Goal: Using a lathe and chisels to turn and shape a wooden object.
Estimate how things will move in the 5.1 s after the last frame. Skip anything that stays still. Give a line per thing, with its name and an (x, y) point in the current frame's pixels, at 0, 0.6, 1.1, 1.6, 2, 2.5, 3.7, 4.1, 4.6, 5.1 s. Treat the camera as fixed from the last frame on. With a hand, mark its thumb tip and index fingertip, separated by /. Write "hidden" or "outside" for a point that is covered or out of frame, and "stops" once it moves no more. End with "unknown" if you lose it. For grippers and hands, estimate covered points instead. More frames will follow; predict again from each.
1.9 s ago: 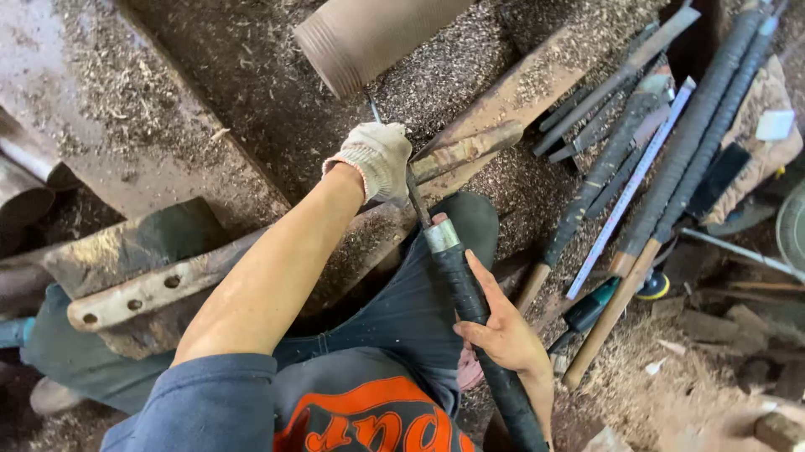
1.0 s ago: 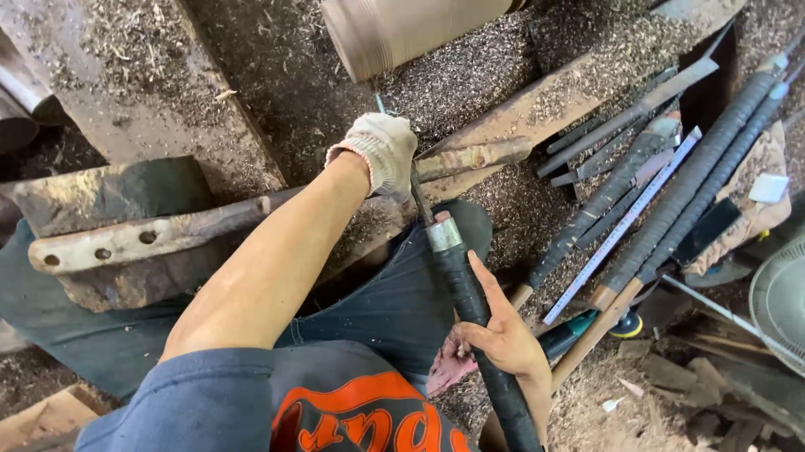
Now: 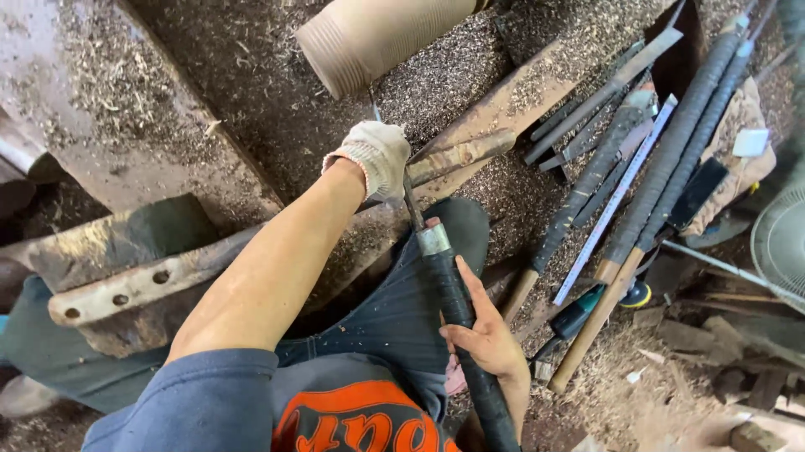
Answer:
long turning chisel with black-wrapped handle and metal collar: (452, 291) (460, 286) (488, 270) (498, 288) (453, 304) (449, 303) (491, 285) (450, 304) (472, 294) (483, 288)
left hand: (390, 182)/(387, 169) (390, 196)/(380, 174) (405, 197)/(395, 174) (401, 174)/(411, 134) (398, 176)/(402, 158) (397, 185)/(396, 172) (402, 185)/(396, 176) (395, 190)/(393, 176) (396, 193)/(388, 180) (396, 192)/(390, 183)
right hand: (443, 335)/(459, 261) (456, 329)/(465, 254) (493, 314)/(489, 241) (508, 341)/(506, 264) (445, 356)/(468, 279) (438, 349)/(461, 273) (493, 335)/(490, 256) (440, 352)/(461, 277) (472, 342)/(476, 268) (491, 336)/(488, 262)

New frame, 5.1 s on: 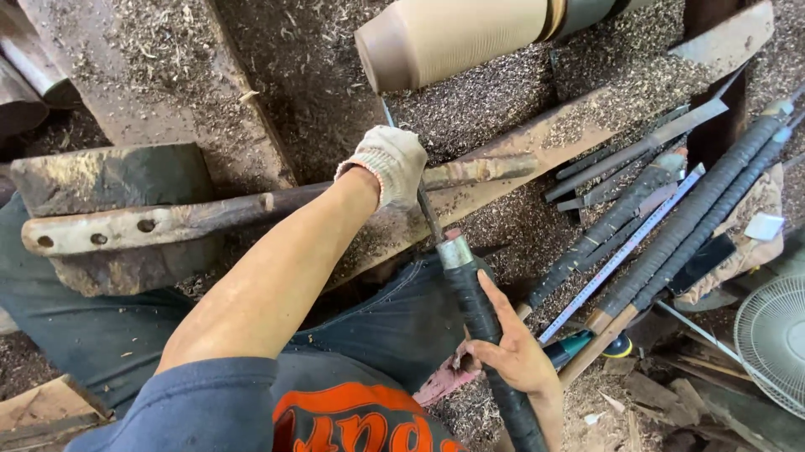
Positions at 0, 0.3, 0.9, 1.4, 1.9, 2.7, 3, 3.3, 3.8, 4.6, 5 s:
long turning chisel with black-wrapped handle and metal collar: (473, 301) (453, 307) (436, 313) (459, 305) (464, 306) (445, 308) (451, 301) (460, 303) (426, 311) (452, 302) (451, 300)
left hand: (406, 188)/(402, 177) (404, 188)/(401, 172) (400, 191)/(399, 173) (404, 198)/(396, 175) (402, 189)/(398, 174) (401, 194)/(396, 170) (392, 195)/(387, 173) (390, 190)/(383, 175) (392, 200)/(392, 172) (395, 196)/(389, 170) (392, 191)/(388, 169)
right hand: (470, 350)/(482, 277) (441, 358)/(465, 283) (419, 360)/(445, 290) (450, 350)/(463, 280) (451, 351)/(465, 277) (431, 353)/(450, 285) (443, 348)/(456, 280) (454, 345)/(464, 274) (410, 357)/(435, 290) (446, 348)/(457, 280) (443, 349)/(456, 278)

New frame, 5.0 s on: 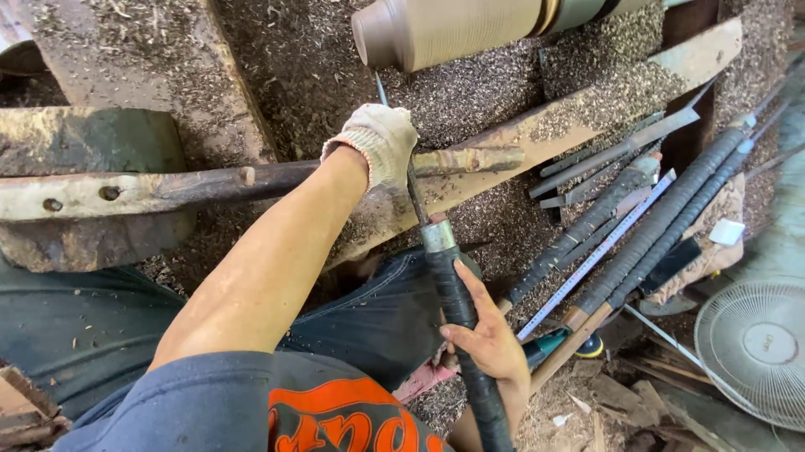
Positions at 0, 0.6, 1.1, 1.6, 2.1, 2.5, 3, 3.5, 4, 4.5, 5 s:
long turning chisel with black-wrapped handle and metal collar: (452, 286) (430, 295) (441, 292) (456, 288) (436, 302) (423, 296) (445, 286) (461, 281) (430, 290) (437, 288) (454, 279)
left hand: (395, 175)/(392, 153) (393, 181)/(393, 155) (395, 180)/(391, 153) (387, 179)/(390, 152) (374, 166)/(395, 137) (380, 168)/(381, 154) (386, 163)/(386, 152) (392, 170)/(390, 151) (383, 168)/(384, 148) (385, 170)/(380, 145) (388, 165)/(384, 145)
right hand: (442, 335)/(456, 265) (414, 346)/(439, 274) (429, 341)/(449, 271) (450, 335)/(460, 264) (418, 354)/(442, 277) (405, 345)/(433, 274) (434, 338)/(453, 266) (456, 330)/(467, 259) (419, 342)/(442, 270) (425, 339)/(446, 269) (449, 331)/(461, 259)

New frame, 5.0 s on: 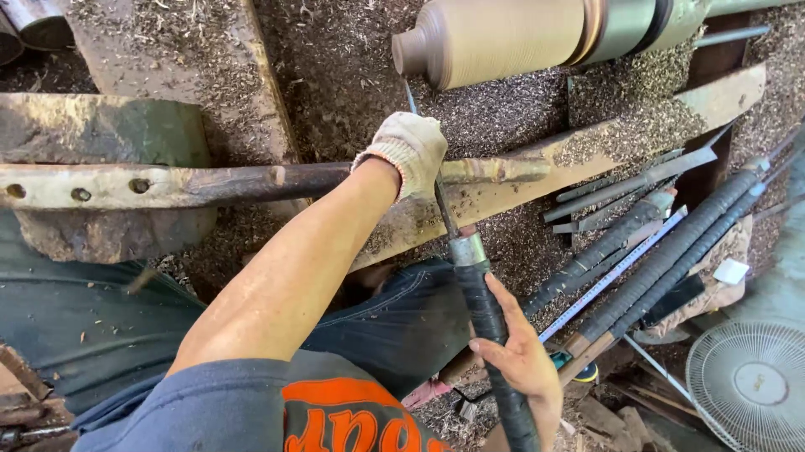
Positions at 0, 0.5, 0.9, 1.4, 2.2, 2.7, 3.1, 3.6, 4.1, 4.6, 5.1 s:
long turning chisel with black-wrapped handle and metal collar: (482, 299) (461, 306) (465, 302) (489, 294) (465, 300) (480, 289) (480, 291) (465, 297) (474, 292) (486, 287) (526, 324)
left hand: (425, 182)/(421, 162) (423, 187)/(419, 163) (424, 184)/(417, 160) (427, 178)/(421, 163) (420, 182)/(420, 163) (424, 172)/(422, 155) (421, 170)/(415, 152) (422, 177)/(421, 156) (422, 177)/(421, 155) (413, 185)/(408, 163) outside/(378, 4)
right hand: (473, 349)/(488, 279) (445, 357)/(470, 285) (453, 352)/(473, 284) (484, 342)/(495, 272) (456, 351)/(478, 283) (474, 342)/(491, 272) (475, 342)/(494, 272) (454, 347)/(481, 280) (466, 344)/(487, 275) (482, 342)/(495, 270) (530, 367)/(497, 348)

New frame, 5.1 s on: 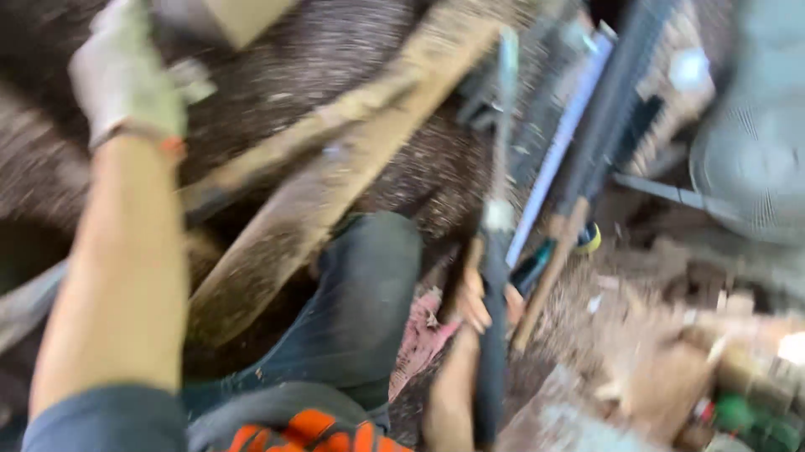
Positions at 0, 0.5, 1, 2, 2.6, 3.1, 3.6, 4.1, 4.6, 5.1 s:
long turning chisel with black-wrapped handle and metal collar: (494, 257) (473, 205) (473, 205) (473, 205) (473, 205) (473, 205) (473, 205) (473, 205) (473, 192) (501, 249)
white measuring tape strip: (558, 151) (558, 151) (575, 152) (334, 8) outside outside (645, 112) (519, 139) stops
left hand: outside/(150, 1) (157, 43)/(163, 41) (164, 39)/(150, 30) (242, 84)/(250, 57) (238, 85)/(248, 62) (235, 86)/(240, 60) (199, 74)/(228, 54) (230, 138)/(182, 102) (168, 21)/outside (214, 24)/outside
right hand: (516, 298)/(477, 293) (433, 229)/(424, 212) (544, 196)/(565, 186) outside outside outside outside/(786, 68) (557, 218)/(570, 210) (447, 255)/(457, 238) (488, 323)/(509, 288)

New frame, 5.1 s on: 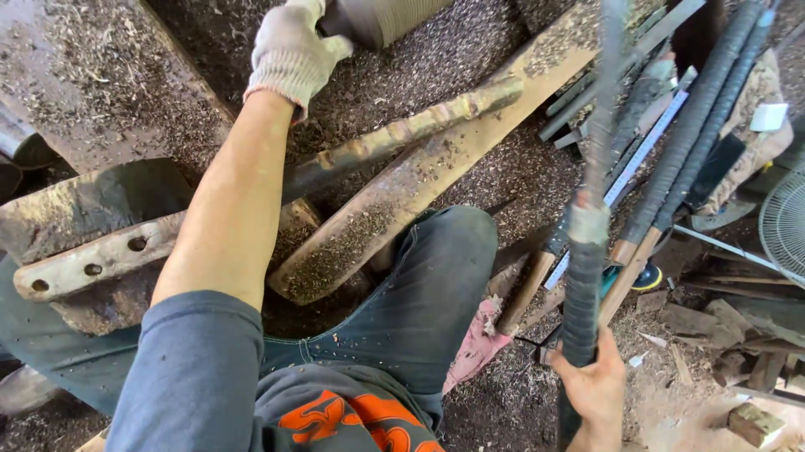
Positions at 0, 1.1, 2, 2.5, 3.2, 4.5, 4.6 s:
long turning chisel with black-wrapped handle and metal collar: (582, 282) (387, 277) (383, 193) (388, 194) (395, 183) (362, 182) (363, 180)
left hand: (347, 47)/(319, 7) (399, 217)/(417, 200) (373, 151)/(373, 123) (373, 147)/(368, 128) (379, 142)/(370, 123) (373, 157)/(361, 129) (374, 154)/(362, 128)
right hand: (553, 355)/(578, 322) (460, 339)/(460, 268) (439, 297)/(461, 221) (445, 288)/(462, 215) (471, 274)/(476, 202) (440, 290)/(462, 221) (444, 288)/(465, 216)

